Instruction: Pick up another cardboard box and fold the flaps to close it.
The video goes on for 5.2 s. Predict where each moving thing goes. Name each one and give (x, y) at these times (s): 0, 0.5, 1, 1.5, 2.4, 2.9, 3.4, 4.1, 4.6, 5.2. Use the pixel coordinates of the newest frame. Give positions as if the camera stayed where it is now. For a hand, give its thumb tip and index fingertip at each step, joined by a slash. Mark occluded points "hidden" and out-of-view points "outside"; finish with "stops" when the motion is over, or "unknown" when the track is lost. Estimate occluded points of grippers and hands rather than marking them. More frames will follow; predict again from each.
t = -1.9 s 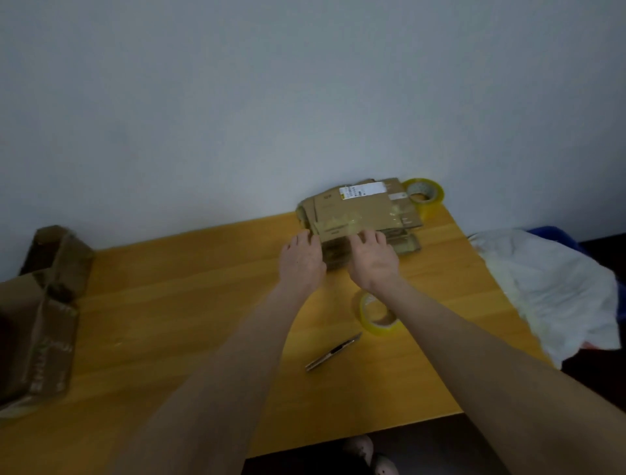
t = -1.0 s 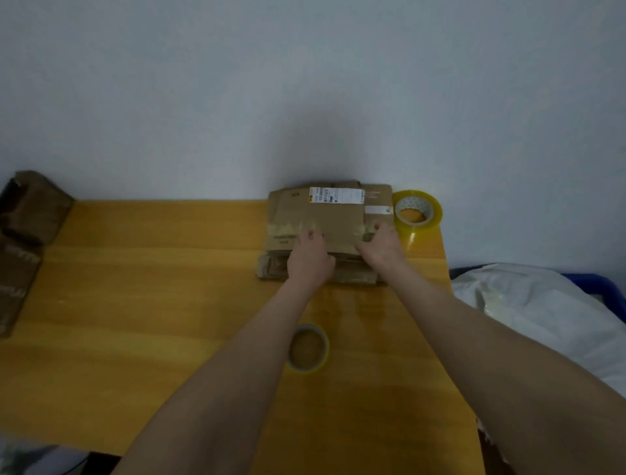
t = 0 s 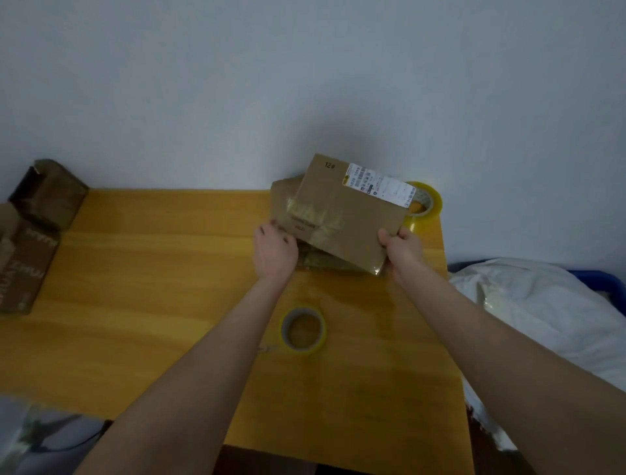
small cardboard box with white label: (347, 212) (345, 234) (324, 256) (354, 295) (361, 301) (370, 301) (355, 291) (357, 306) (356, 307) (350, 301)
yellowish packing tape roll: (302, 329) (306, 326) (274, 288) (267, 280) stops
left hand: (287, 233)/(272, 219) (287, 305)/(287, 303) (271, 266)/(255, 238) (302, 285)/(301, 275) (331, 320)/(320, 294) (324, 311)/(333, 286) (320, 296)/(308, 265) (324, 310)/(317, 303) (336, 304)/(331, 271) (334, 305)/(331, 269)
right hand: (378, 231)/(380, 225) (376, 257)/(377, 255) (367, 272)/(365, 270) (424, 292)/(406, 297) (378, 335)/(411, 285) (383, 311)/(422, 265) (369, 303)/(406, 252) (379, 315)/(384, 290) (374, 309)/(382, 275) (359, 315)/(370, 282)

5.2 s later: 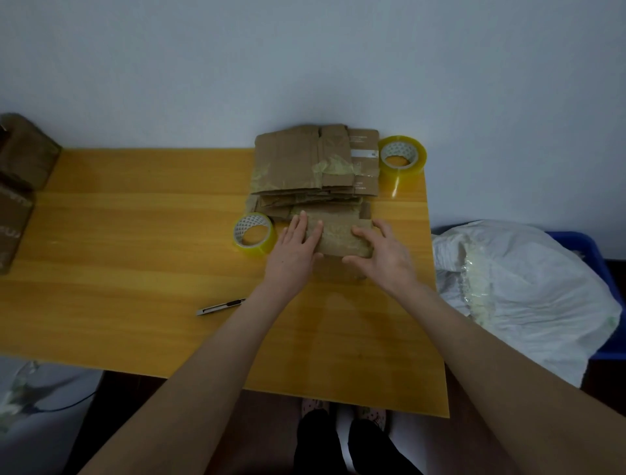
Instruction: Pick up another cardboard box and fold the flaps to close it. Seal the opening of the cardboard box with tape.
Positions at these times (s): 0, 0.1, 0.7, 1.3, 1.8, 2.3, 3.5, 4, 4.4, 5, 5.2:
small cardboard box with white label: (334, 242) (332, 240) (303, 242) (157, 233) (222, 222) (329, 236) (319, 243) (321, 249) (322, 248) (331, 256) (331, 257)
yellowish packing tape roll: (254, 233) (254, 233) (254, 233) (256, 233) (317, 208) (382, 208) (348, 218) (343, 220) (348, 220) (362, 241) (363, 239)
left hand: (318, 248)/(316, 214) (318, 247)/(315, 212) (299, 257)/(298, 206) (171, 252)/(158, 203) (226, 241)/(225, 193) (328, 258)/(332, 206) (307, 236)/(307, 218) (305, 211)/(305, 222) (302, 216)/(299, 229) (300, 230)/(299, 238) (302, 230)/(300, 239)
right hand: (342, 256)/(354, 226) (340, 254)/(351, 224) (306, 257)/(316, 224) (244, 248)/(259, 229) (309, 214)/(313, 216) (349, 221)/(385, 210) (330, 193)/(344, 196) (322, 218)/(345, 189) (345, 226)/(341, 187) (346, 246)/(348, 213) (344, 246)/(346, 206)

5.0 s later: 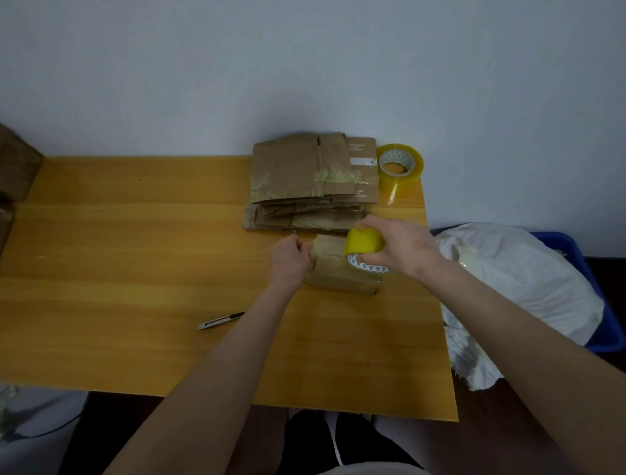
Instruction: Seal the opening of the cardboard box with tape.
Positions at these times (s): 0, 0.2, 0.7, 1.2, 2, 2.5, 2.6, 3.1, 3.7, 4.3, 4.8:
small cardboard box with white label: (340, 266) (341, 267) (352, 270) (359, 271) (341, 270) (313, 265) (315, 264) (323, 264) (318, 261) (316, 257) (315, 254)
yellowish packing tape roll: (368, 250) (369, 247) (372, 248) (373, 250) (343, 245) (342, 245) (347, 245) (379, 252) (382, 259) (388, 271) (385, 272)
left hand: (306, 240)/(305, 248) (307, 239)/(306, 249) (289, 244)/(290, 254) (324, 260)/(322, 276) (313, 271)/(311, 234) (284, 275)/(289, 236) (285, 276)/(290, 236) (291, 279)/(304, 237) (359, 283)/(340, 243) (353, 284)/(340, 242) (348, 276)/(340, 241)
right hand: (355, 255)/(355, 222) (354, 256)/(353, 216) (357, 251)/(357, 214) (356, 255)/(357, 216) (343, 262)/(359, 244) (352, 256)/(343, 218) (356, 252)/(344, 214) (386, 253)/(365, 217) (376, 239)/(373, 238) (375, 253)/(382, 254) (371, 254)/(382, 245)

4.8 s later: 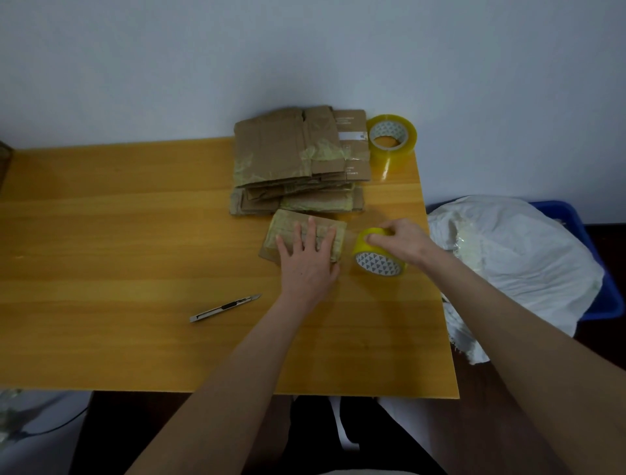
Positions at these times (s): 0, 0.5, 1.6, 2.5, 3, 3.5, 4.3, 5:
small cardboard box with white label: (303, 238) (288, 231) (287, 229) (287, 229) (287, 229) (283, 222) (270, 239) (263, 243)
yellowish packing tape roll: (379, 253) (373, 268) (362, 262) (363, 261) (381, 258) (366, 256) (330, 240) (319, 253)
slim metal utility knife: (225, 308) (225, 308) (312, 259) (332, 243) (319, 246) (323, 307) stops
left hand: (341, 259)/(331, 222) (325, 248)/(326, 215) (300, 280)/(299, 272) (317, 257)/(324, 242) (311, 271)/(323, 250) (310, 235)/(305, 236) (294, 270)/(278, 219) (278, 279)/(280, 242)
right hand: (363, 234)/(375, 224) (353, 238)/(356, 240) (346, 234)/(348, 234) (352, 232)/(351, 232) (370, 225)/(370, 228) (366, 223)/(366, 223) (337, 210)/(334, 208) (324, 220)/(322, 218)

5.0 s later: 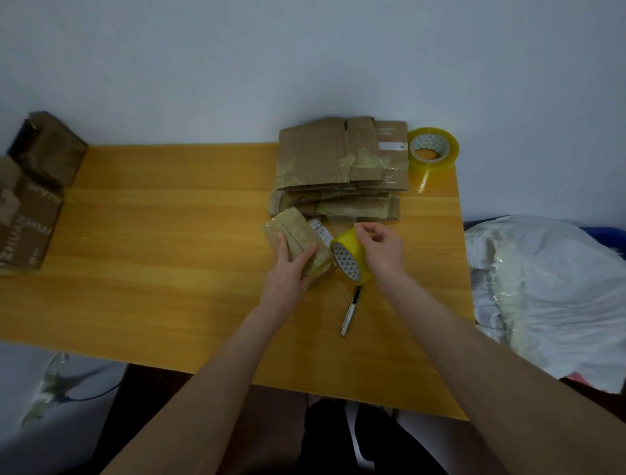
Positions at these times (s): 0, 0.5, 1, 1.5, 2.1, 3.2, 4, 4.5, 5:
small cardboard box with white label: (298, 243) (306, 259) (320, 232) (313, 230) (309, 230) (309, 230) (309, 230) (309, 230) (261, 240)
yellowish packing tape roll: (351, 257) (347, 287) (361, 267) (358, 265) (342, 278) (350, 278) (347, 255) (337, 251) (295, 260)
left hand: (309, 278)/(314, 243) (321, 296)/(293, 241) (330, 264)/(313, 217) (319, 269)/(305, 211) (310, 241)/(308, 247) (263, 248)/(262, 249) (274, 247)/(272, 246) (285, 246)/(273, 227) (238, 254)/(242, 245)
right hand: (359, 225)/(357, 223) (350, 254)/(348, 253) (369, 238)/(366, 235) (361, 239)/(360, 237) (323, 259)/(347, 237) (345, 268)/(352, 259) (345, 245)/(359, 237) (333, 243)/(345, 235) (289, 253)/(302, 246)

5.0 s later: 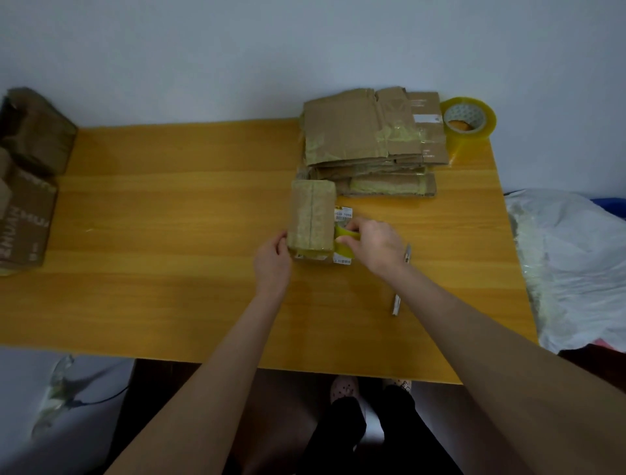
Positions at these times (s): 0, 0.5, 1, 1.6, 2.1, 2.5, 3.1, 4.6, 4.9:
small cardboard box with white label: (314, 219) (312, 209) (317, 206) (326, 211) (325, 210) (325, 207) (322, 204) (328, 211) (328, 211)
yellowish packing tape roll: (346, 241) (359, 242) (372, 227) (373, 242) (374, 230) (374, 230) (362, 234) (378, 253) (378, 253)
slim metal utility knife: (400, 290) (400, 290) (400, 290) (400, 290) (400, 290) (408, 239) hidden (353, 241) (354, 241)
left hand: (279, 237)/(280, 228) (320, 246)/(319, 213) (330, 244)/(326, 212) (338, 242)/(330, 217) (344, 235)/(335, 211) (340, 227)/(338, 217) (334, 232)/(330, 224) (332, 263)/(343, 238) (331, 261)/(343, 241)
right hand: (338, 233)/(348, 226) (357, 244)/(363, 246) (370, 220)/(369, 207) (366, 232)/(368, 223) (394, 278)/(417, 291) (403, 258)/(399, 269) (352, 220)/(356, 200) (375, 229)/(374, 228) (376, 228)/(373, 230)

